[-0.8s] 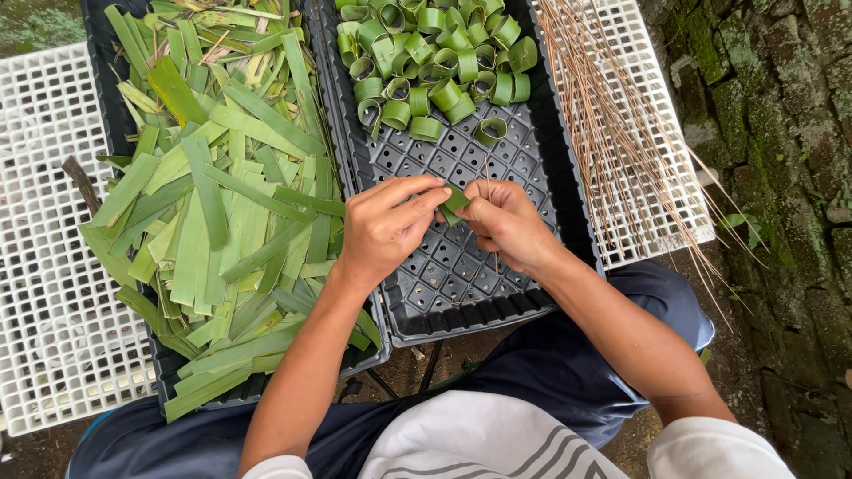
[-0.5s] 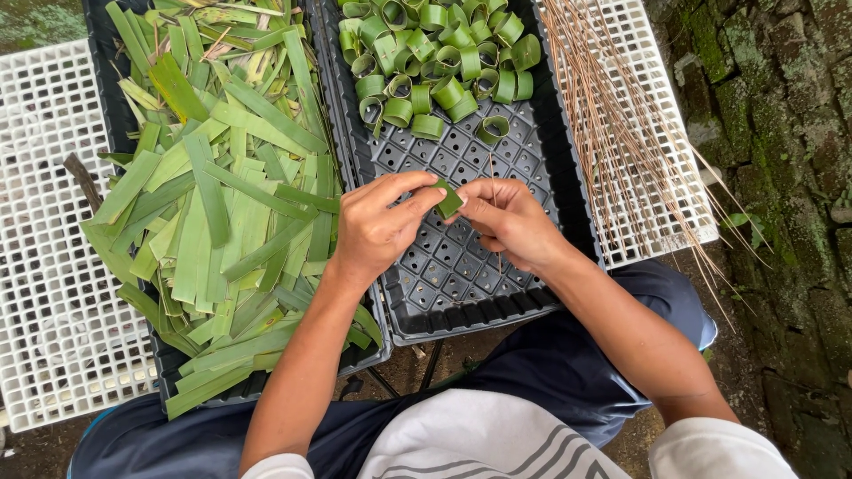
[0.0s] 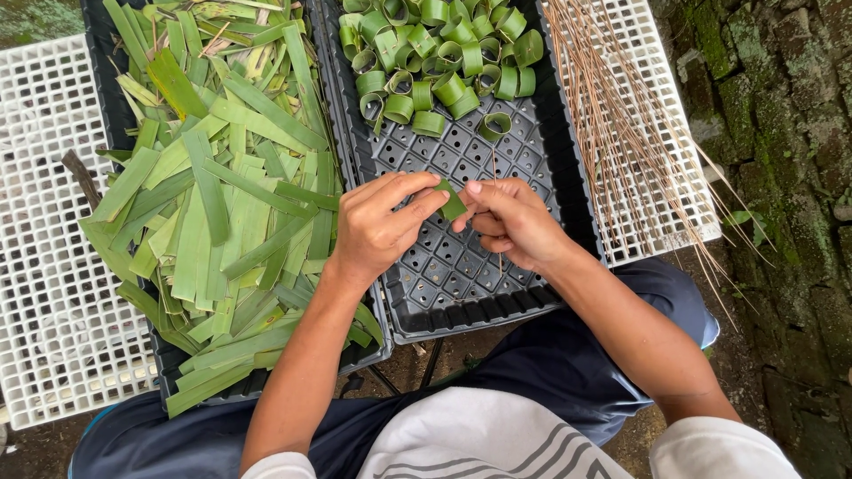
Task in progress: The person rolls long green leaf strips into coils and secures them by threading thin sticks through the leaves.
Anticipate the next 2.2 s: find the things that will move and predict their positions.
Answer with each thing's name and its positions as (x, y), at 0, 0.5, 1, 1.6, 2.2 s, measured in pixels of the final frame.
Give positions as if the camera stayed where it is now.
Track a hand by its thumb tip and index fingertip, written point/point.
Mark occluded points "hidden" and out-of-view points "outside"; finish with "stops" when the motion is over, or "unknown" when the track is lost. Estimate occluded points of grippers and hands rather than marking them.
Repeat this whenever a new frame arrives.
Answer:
green leaf coil: (450, 201) (451, 182) (447, 183) (459, 189) (444, 183)
left hand: (432, 187)/(453, 196) (451, 201)/(444, 197) (446, 198)/(450, 199) (461, 213)/(461, 189) (448, 195)/(454, 184)
right hand: (467, 191)/(451, 213) (458, 197)/(458, 203) (452, 203)/(454, 204) (456, 202)/(461, 206) (475, 198)/(468, 177)

